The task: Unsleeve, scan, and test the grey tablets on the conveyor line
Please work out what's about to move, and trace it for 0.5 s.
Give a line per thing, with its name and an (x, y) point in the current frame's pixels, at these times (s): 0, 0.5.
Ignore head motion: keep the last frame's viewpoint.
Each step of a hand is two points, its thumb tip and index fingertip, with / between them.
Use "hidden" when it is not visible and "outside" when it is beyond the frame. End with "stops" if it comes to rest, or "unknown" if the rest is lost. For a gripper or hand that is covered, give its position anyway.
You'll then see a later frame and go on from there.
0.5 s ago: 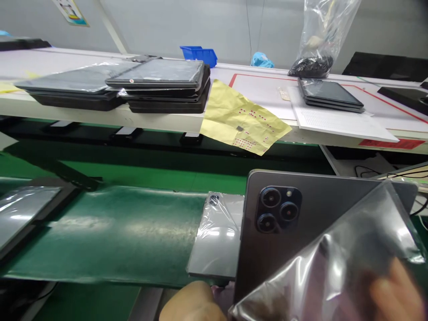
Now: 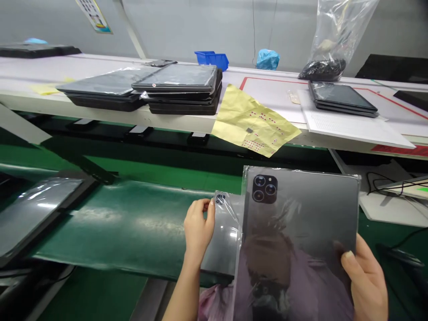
left hand: (213, 204)/(211, 206) (208, 230)/(205, 235)

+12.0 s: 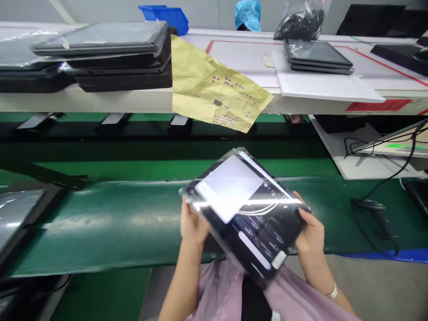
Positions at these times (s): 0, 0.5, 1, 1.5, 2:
grey tablet in clear plastic sleeve: (269, 192) (272, 206) (266, 209) stops
grey tablet in clear plastic sleeve: (241, 214) (213, 211) (219, 212) stops
left hand: (192, 192)/(208, 186) (200, 203)/(194, 196) (221, 189)/(218, 181) (236, 180)/(234, 177) (225, 187)/(218, 180)
right hand: (296, 208)/(293, 194) (301, 222)/(301, 216) (289, 221)/(286, 218) (277, 192)/(280, 185) (277, 196)/(286, 190)

